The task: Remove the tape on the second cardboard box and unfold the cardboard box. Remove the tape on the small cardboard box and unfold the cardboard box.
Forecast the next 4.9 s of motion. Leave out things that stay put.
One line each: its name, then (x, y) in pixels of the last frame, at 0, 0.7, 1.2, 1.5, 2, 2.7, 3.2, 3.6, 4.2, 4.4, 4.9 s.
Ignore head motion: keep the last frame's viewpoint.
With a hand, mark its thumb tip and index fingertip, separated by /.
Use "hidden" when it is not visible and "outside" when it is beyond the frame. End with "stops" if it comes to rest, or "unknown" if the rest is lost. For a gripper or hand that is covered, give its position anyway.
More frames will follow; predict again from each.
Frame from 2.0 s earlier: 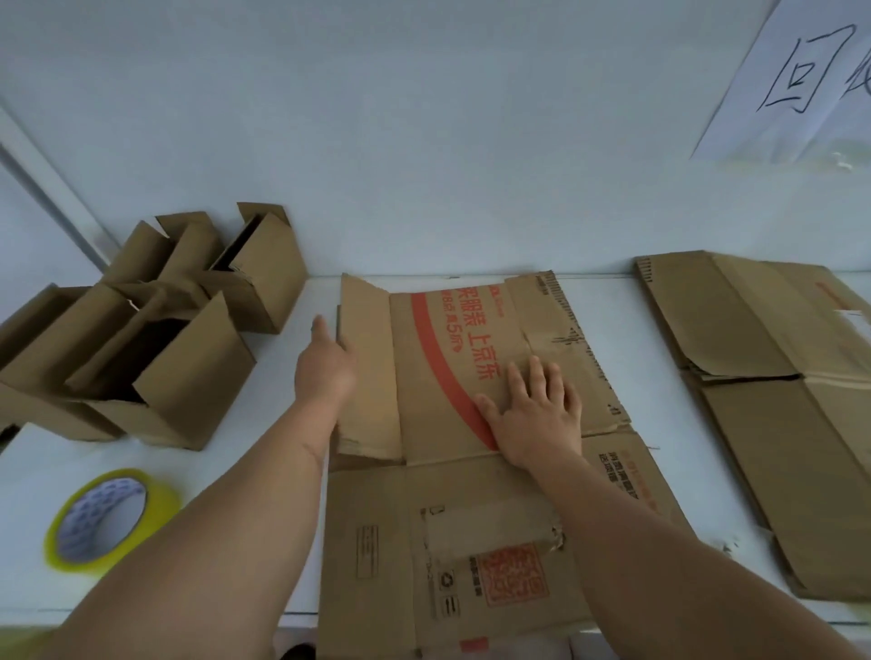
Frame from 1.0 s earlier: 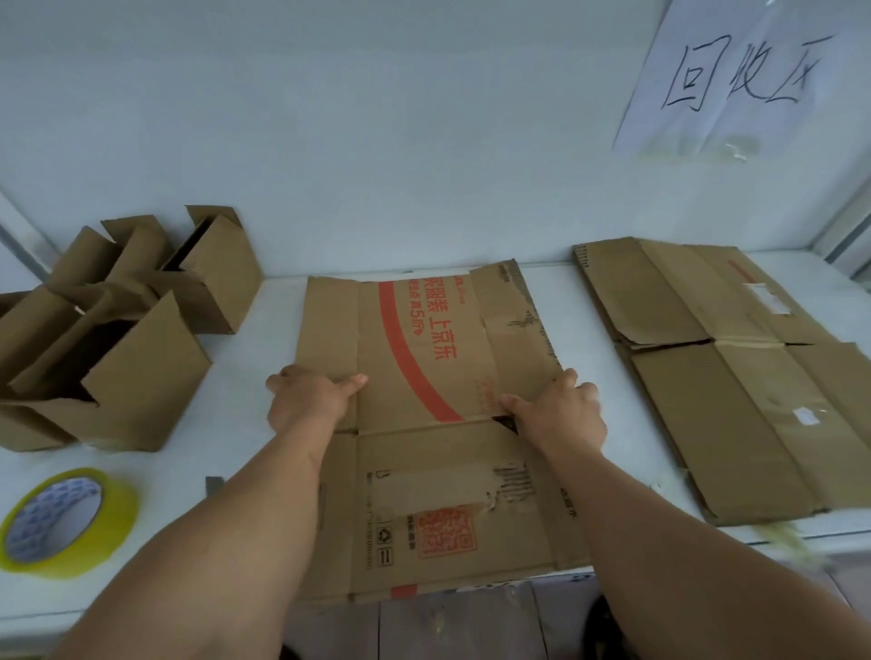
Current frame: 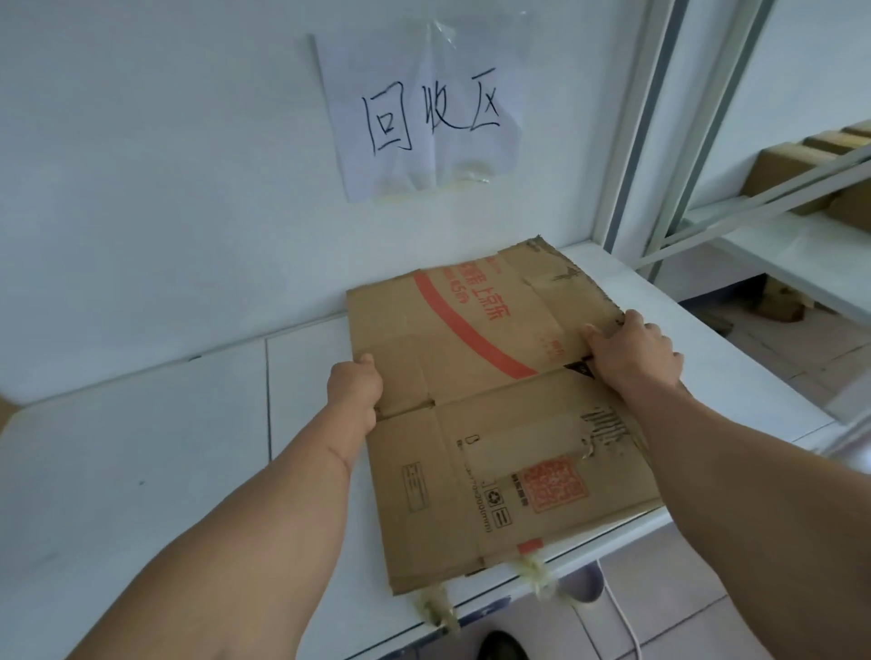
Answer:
large flattened cardboard box with red print: (501, 391) (518, 400) (473, 412) stops
small plain cardboard box: outside outside outside outside outside (122, 503) (205, 495) (184, 507) (181, 499) (169, 527) (186, 518)
left hand: (363, 355)/(360, 371) (396, 372)/(364, 385) (59, 484)/(61, 488) outside outside outside (30, 534)/(111, 529) outside/(51, 574) outside/(48, 565) outside/(59, 549) (71, 609)/(70, 550)
right hand: (589, 323)/(627, 321) (540, 352)/(558, 344) (212, 437)/(225, 444) outside outside (102, 483)/(113, 517) (156, 518)/(231, 529) (138, 546)/(160, 508) (120, 573)/(154, 512) (101, 608)/(143, 540) (108, 611)/(142, 532)

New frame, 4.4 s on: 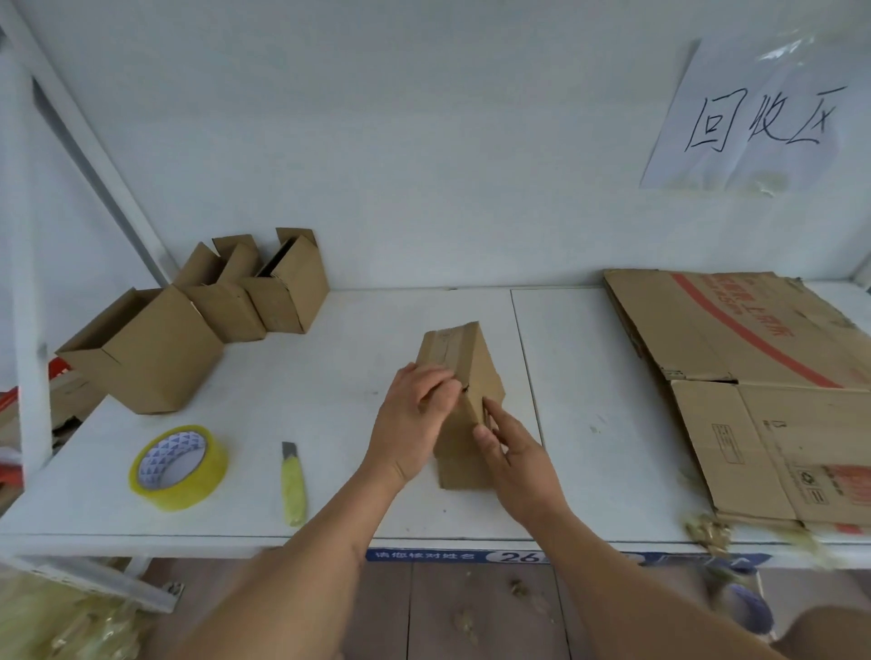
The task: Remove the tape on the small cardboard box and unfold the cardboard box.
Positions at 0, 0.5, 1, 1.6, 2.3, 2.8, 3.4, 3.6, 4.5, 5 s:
small plain cardboard box: (464, 401) (464, 401) (479, 401) (500, 412) (521, 418) (511, 425) (492, 426) stops
left hand: (455, 383)/(461, 376) (452, 419)/(444, 383) (464, 427)/(460, 378) (518, 457)/(494, 383) (533, 449)/(524, 419) (533, 432)/(497, 412) (494, 426)/(494, 392) (483, 427)/(490, 396) (485, 428)/(491, 398) (485, 428)/(498, 399)
right hand: (478, 425)/(483, 396) (474, 431)/(483, 390) (476, 435)/(470, 386) (505, 432)/(499, 422) (521, 368)/(527, 374) (534, 368)/(526, 361) (504, 380)/(506, 385) (540, 359)/(539, 358) (509, 386)/(513, 386) (493, 405)/(477, 375)

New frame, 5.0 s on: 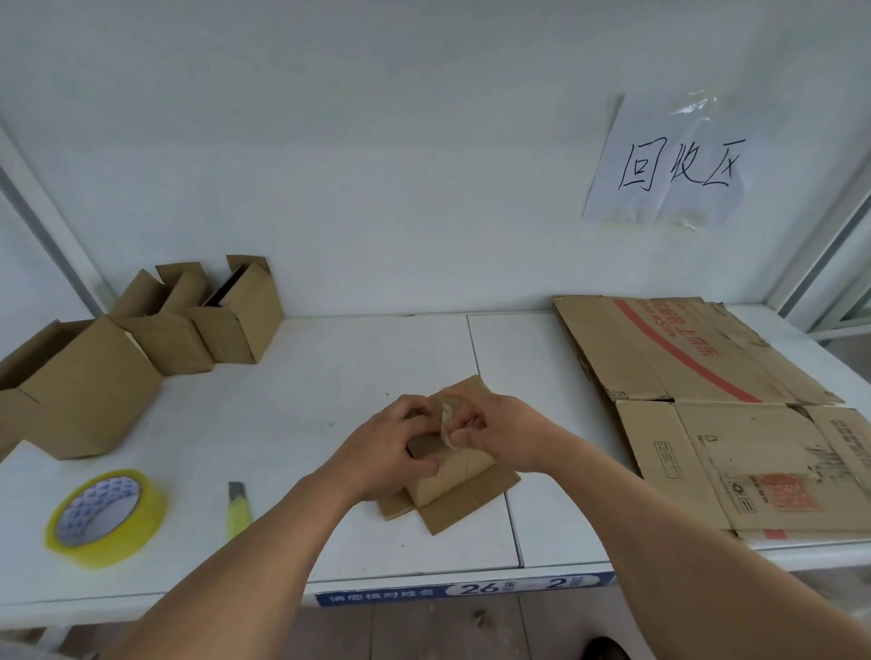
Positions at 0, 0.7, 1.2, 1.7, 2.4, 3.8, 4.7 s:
small plain cardboard box: (450, 457) (450, 454) (454, 452) (461, 454) (470, 467) (532, 499) (490, 449)
left hand: (442, 457)/(455, 426) (444, 453)/(449, 405) (451, 446)/(444, 408) (478, 441)/(447, 417) (481, 455)/(462, 419) (532, 434)/(521, 422) (471, 391)/(458, 369)
right hand: (449, 433)/(433, 403) (472, 402)/(470, 403) (508, 389)/(502, 399) (514, 395)/(505, 405) (514, 405)/(513, 422) (618, 520)/(619, 501) (500, 444)/(504, 403)

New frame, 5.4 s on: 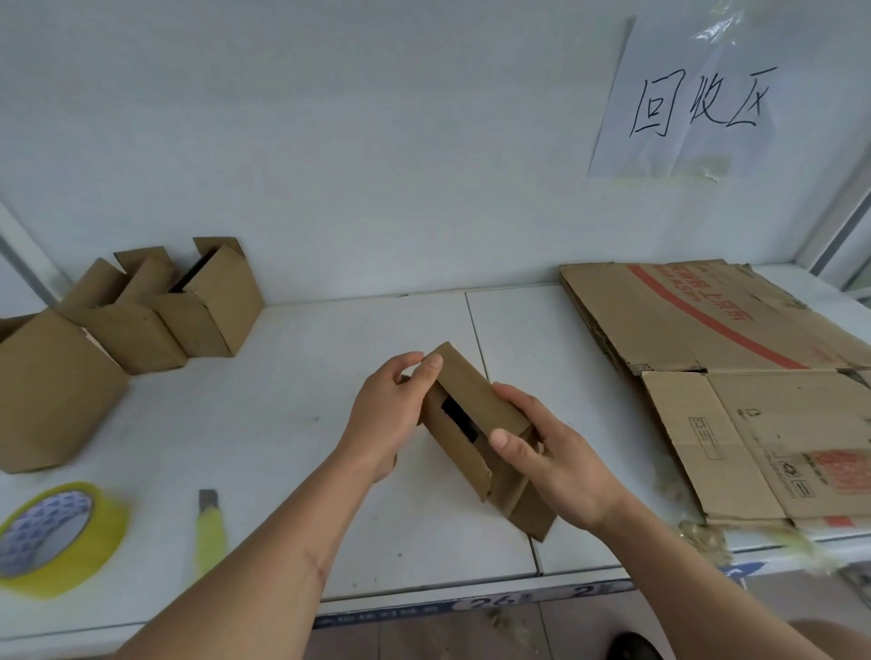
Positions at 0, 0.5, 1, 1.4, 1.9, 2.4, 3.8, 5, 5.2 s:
small plain cardboard box: (479, 438) (478, 436) (449, 450) (462, 443) (459, 454) (445, 474) (439, 476) (720, 333) (714, 344)
left hand: (436, 351)/(432, 354) (450, 415)/(424, 354) (452, 441)/(407, 424) (421, 457)/(425, 440) (398, 457)/(418, 425) (411, 429)/(409, 452) (412, 434)/(346, 414) (658, 304)/(636, 305) (651, 318)/(627, 319)
right hand: (489, 429)/(491, 385) (509, 406)/(495, 386) (505, 371)/(483, 416) (443, 457)/(475, 433) (471, 495)/(463, 419) (438, 541)/(417, 433) (467, 451)/(513, 448) (764, 334)/(765, 335) (755, 339)/(756, 342)

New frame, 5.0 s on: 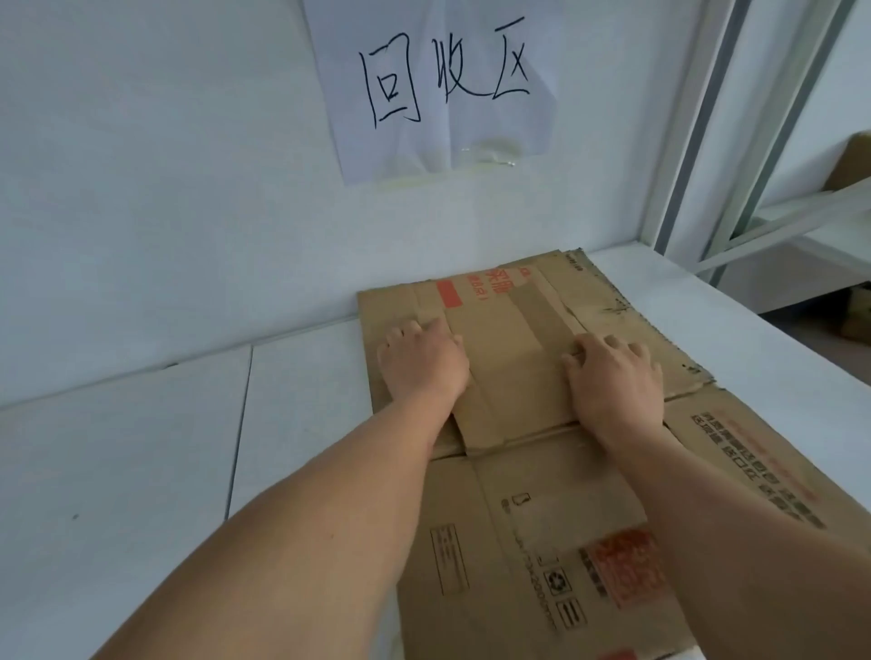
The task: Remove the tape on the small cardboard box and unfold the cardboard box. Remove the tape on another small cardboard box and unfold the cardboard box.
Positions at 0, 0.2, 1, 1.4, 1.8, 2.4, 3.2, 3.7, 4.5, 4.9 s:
small plain cardboard box: (510, 365) (511, 376) (476, 348) stops
small narrow plain cardboard box: outside outside outside outside outside outside (117, 508) (117, 541) (64, 559) (65, 573)
left hand: (450, 331)/(437, 333) (451, 348)/(436, 349) outside outside outside outside outside/(12, 523) outside/(26, 518) outside outside
right hand: (572, 352)/(580, 349) (566, 358)/(575, 357) (43, 511)/(57, 516) outside outside outside (84, 428)/(134, 457) (81, 460)/(117, 465) outside (39, 494)/(33, 519)

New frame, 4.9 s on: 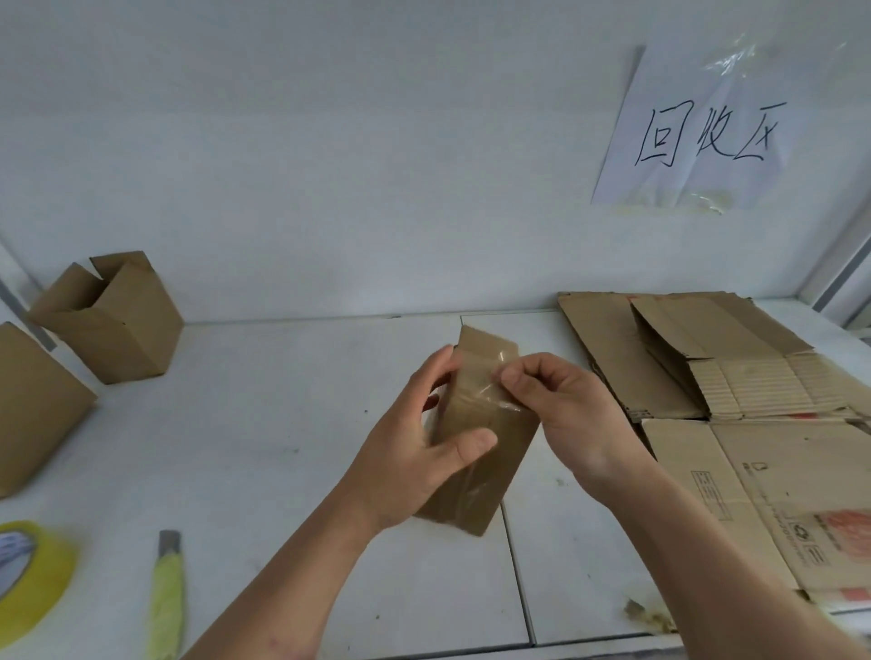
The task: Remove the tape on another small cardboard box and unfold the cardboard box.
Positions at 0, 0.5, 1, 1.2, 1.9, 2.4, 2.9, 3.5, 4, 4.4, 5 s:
small narrow plain cardboard box: (476, 433) (454, 445) (443, 448) (439, 445) (460, 447) (460, 448) (462, 442) (468, 439) (473, 444) (476, 449) (487, 472)
left hand: (502, 434)/(463, 350) (495, 456)/(465, 358) (429, 451)/(442, 395) (413, 449)/(445, 398) (466, 467)/(469, 409) (463, 466)/(475, 406) (461, 445)/(444, 442) (453, 429)/(460, 418) (501, 443)/(473, 432) (475, 479)/(469, 440) (483, 505)/(499, 456)
right hand: (503, 374)/(497, 389) (506, 381)/(498, 388) (483, 419)/(488, 416) (493, 436)/(475, 426) (472, 435)/(467, 448) (460, 423)/(452, 434) (463, 433)/(460, 433) (474, 391)/(475, 417) (488, 380)/(488, 388) (531, 371)/(521, 371) (551, 387)/(538, 395)

